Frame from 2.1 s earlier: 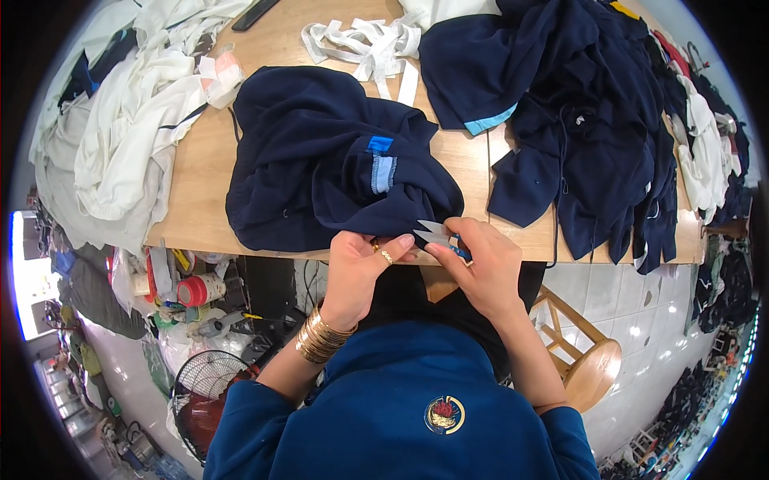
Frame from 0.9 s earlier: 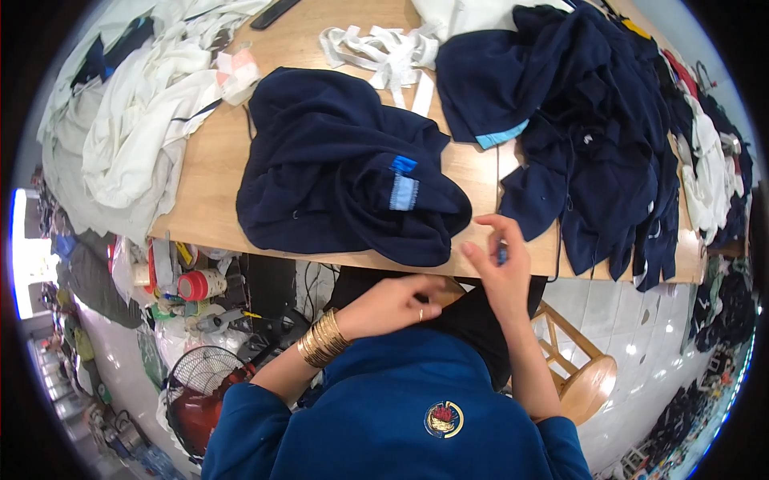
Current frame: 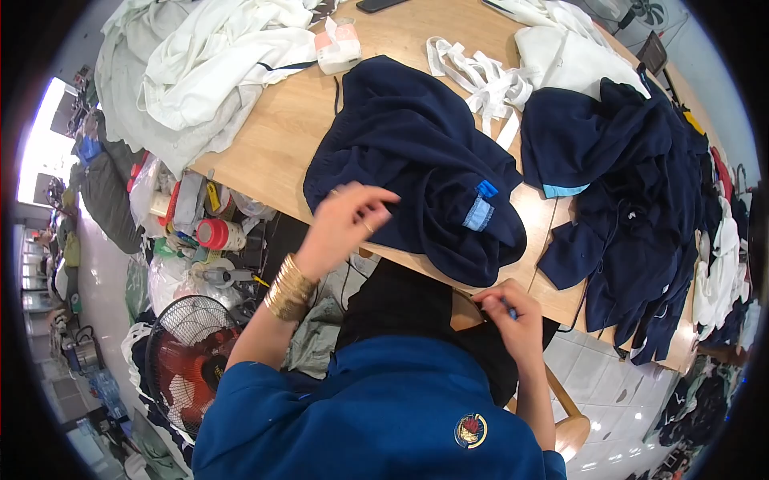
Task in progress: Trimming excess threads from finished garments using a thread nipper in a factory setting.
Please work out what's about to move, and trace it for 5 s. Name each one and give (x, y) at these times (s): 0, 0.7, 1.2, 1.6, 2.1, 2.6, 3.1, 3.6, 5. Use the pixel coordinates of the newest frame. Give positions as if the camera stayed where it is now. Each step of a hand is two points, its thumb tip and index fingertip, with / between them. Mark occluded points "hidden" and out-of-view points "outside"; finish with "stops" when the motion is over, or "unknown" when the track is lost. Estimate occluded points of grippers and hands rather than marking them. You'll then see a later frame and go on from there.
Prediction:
navy drawstring shorts: (411, 166) (411, 166) (476, 176) (481, 210) (509, 227) (509, 230) (481, 238) (500, 237) (510, 240)
blue-handled thread nipper: (509, 310) (527, 296) (570, 250) (607, 273) (658, 277) (644, 246) (537, 251) (544, 273) (554, 309)
left hand: (386, 227)/(396, 209) (291, 157)/(285, 163) (524, 231)/(539, 212) (471, 203)/(475, 185) (474, 148)/(471, 152) (496, 179)/(494, 178) (499, 210)/(502, 195) (520, 261)/(518, 241) (528, 287)/(529, 251)
right hand: (481, 304)/(477, 300) (507, 288)/(499, 290) (540, 240)/(553, 220) (578, 260)/(598, 244) (634, 273)/(635, 264) (624, 248)/(623, 241) (532, 247)/(544, 246) (531, 271)/(533, 281) (544, 313)/(564, 293)

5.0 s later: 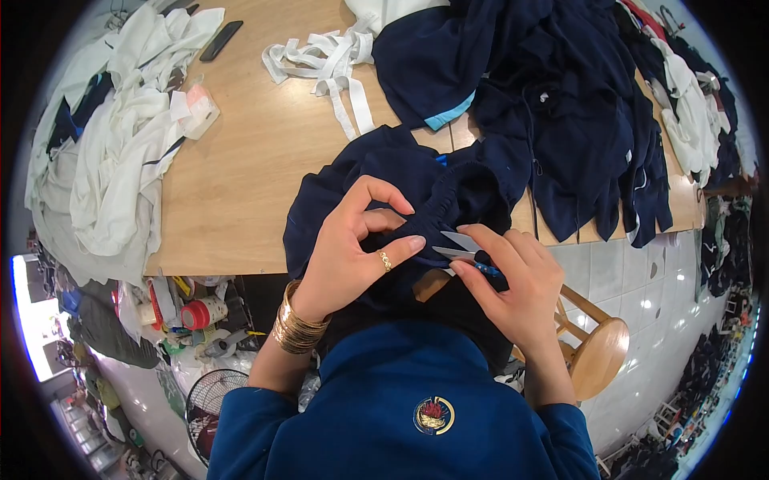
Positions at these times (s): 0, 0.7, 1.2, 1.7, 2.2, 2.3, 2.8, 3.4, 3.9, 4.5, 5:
navy drawstring shorts: (406, 198) (403, 191) (410, 196) (413, 197) (414, 196) (414, 196) (407, 202) (398, 211) (409, 208) stops
blue-handled thread nipper: (469, 253) (468, 250) (473, 257) (457, 257) (448, 251) (447, 251) (459, 225) (464, 188) (412, 310) (453, 218) (472, 214)
left hand: (419, 246)/(401, 208) (418, 249)/(418, 229) (415, 251)/(409, 239) (414, 252)/(407, 240) (412, 243)/(407, 234) (412, 244)/(407, 234) (391, 225)/(388, 219) (402, 213)/(398, 206) (394, 197)/(392, 199) (397, 200)/(392, 199) (407, 225)/(404, 216)
right hand: (460, 262)/(471, 230) (453, 259)/(467, 226) (457, 263)/(477, 246) (446, 265)/(467, 250) (441, 261)/(463, 248) (439, 262)/(461, 248) (430, 243)/(437, 224) (428, 203)/(431, 200) (414, 300)/(399, 289) (432, 228)/(436, 205) (432, 232)/(442, 215)

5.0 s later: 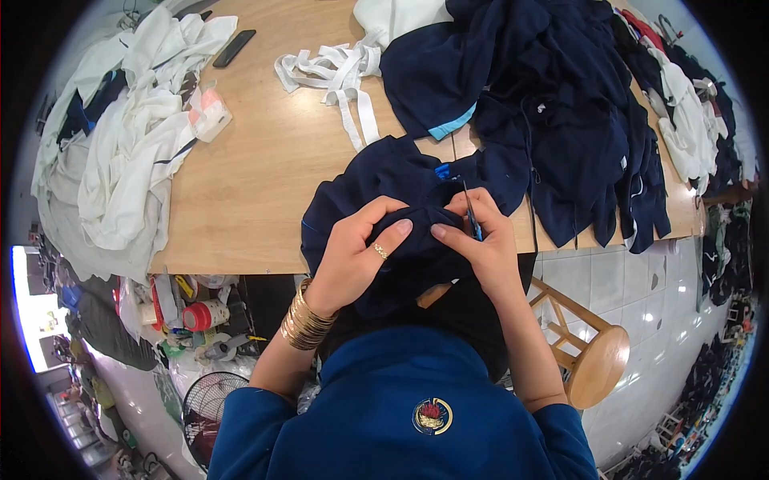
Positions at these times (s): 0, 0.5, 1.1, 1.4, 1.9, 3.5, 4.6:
navy drawstring shorts: (411, 214) (413, 209) (411, 202) (410, 196) (409, 193) (411, 220) (406, 218)
blue-handled thread nipper: (472, 216) (496, 224) (453, 253) (443, 241) (478, 205) (466, 218) (487, 209)
left hand: (411, 225)/(409, 217) (429, 236)/(417, 227) (433, 246)/(425, 228) (433, 244)/(427, 228) (441, 237)/(434, 223) (426, 208)/(422, 208) (350, 181)/(353, 190)
right hand: (435, 233)/(445, 217) (453, 230)/(457, 208) (450, 241)/(443, 222) (451, 237)/(447, 220) (455, 217)/(453, 223) (460, 225)/(484, 215) (470, 230)/(484, 206)

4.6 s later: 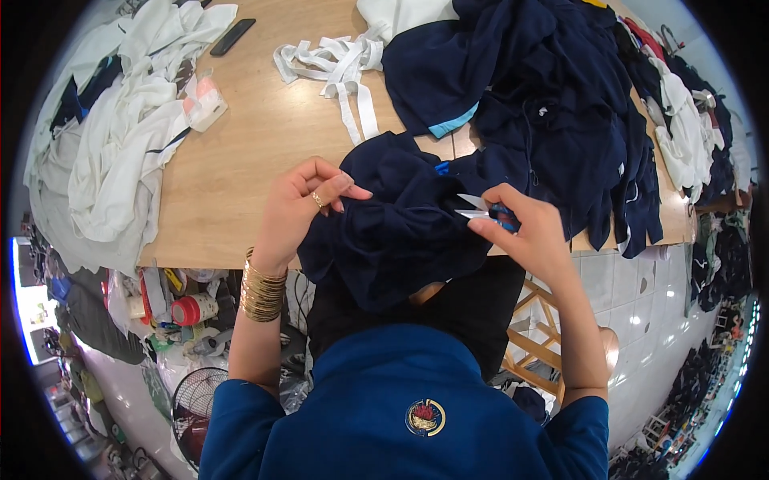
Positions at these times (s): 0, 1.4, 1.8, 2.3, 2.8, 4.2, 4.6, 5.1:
navy drawstring shorts: (402, 216) (376, 230) (377, 230) (378, 230) (387, 226) (403, 200) (398, 176) (408, 194)
blue-handled thread nipper: (488, 210) (384, 216) (384, 218) (381, 222) (459, 284) (528, 170) (550, 197) (497, 266)
left hand: (351, 177)/(352, 186) (313, 162)/(314, 171) unknown
right hand: (470, 230)/(484, 207) (381, 228)/(404, 211) (378, 232)/(389, 208) (375, 238)/(392, 213) (444, 292)/(431, 257) (485, 180)/(488, 162) (528, 192)/(529, 173) (500, 256)/(490, 239)

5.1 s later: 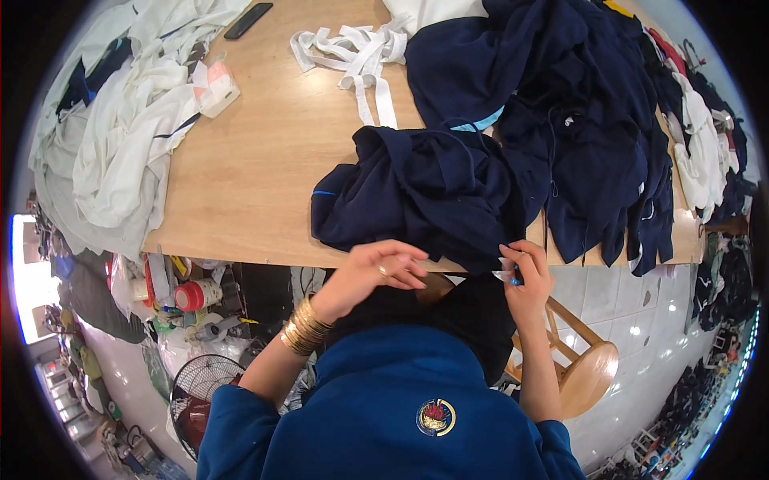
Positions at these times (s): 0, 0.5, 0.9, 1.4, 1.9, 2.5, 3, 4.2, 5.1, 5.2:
navy drawstring shorts: (423, 194) (435, 197) (441, 198) (441, 197) stops
blue-handled thread nipper: (509, 276) (512, 297) (516, 294) (502, 278) (497, 271) (493, 270) (497, 271) (495, 267) stops
left hand: (405, 252)/(418, 247) (429, 203)/(446, 217) (437, 208)/(454, 222) (462, 243)/(468, 253) (460, 249)/(469, 260) (461, 249)/(469, 259) (460, 251)/(467, 259) (458, 256)/(463, 259) (456, 250)/(462, 244) (457, 249)/(463, 243)
right hand: (512, 265)/(505, 248) (502, 271)/(507, 263) (503, 269)/(510, 261) (480, 284)/(494, 257) (479, 278)/(501, 260) (478, 274)/(498, 259) (484, 273)/(502, 260) (480, 271)/(499, 256) (481, 265)/(498, 251) (481, 265)/(498, 250)

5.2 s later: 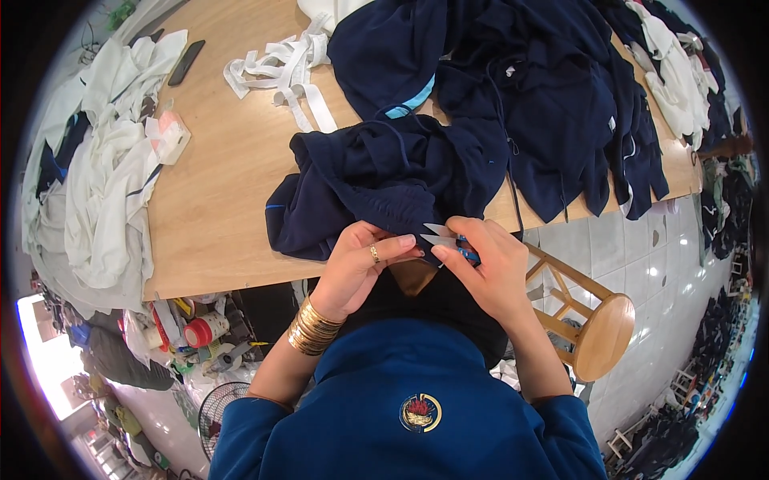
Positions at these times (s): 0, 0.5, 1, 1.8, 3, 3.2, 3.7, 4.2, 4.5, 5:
blue-handled thread nipper: (453, 240) (448, 242) (450, 239) (446, 238) (450, 239) (463, 267) (448, 287) (450, 246) (445, 244) (451, 240)
left hand: (405, 236)/(415, 229) (403, 239)/(416, 237) (399, 228)/(414, 229) (396, 227)/(402, 215) (398, 232)/(399, 213) stops
right hand: (436, 247)/(452, 228) (435, 246)/(451, 232) (435, 247)/(452, 229) (432, 246)/(449, 227) (438, 247)/(453, 228) (431, 263)/(438, 232) (429, 280)/(430, 261) (439, 255)/(458, 234) (432, 253)/(452, 235) (437, 246)/(457, 234)

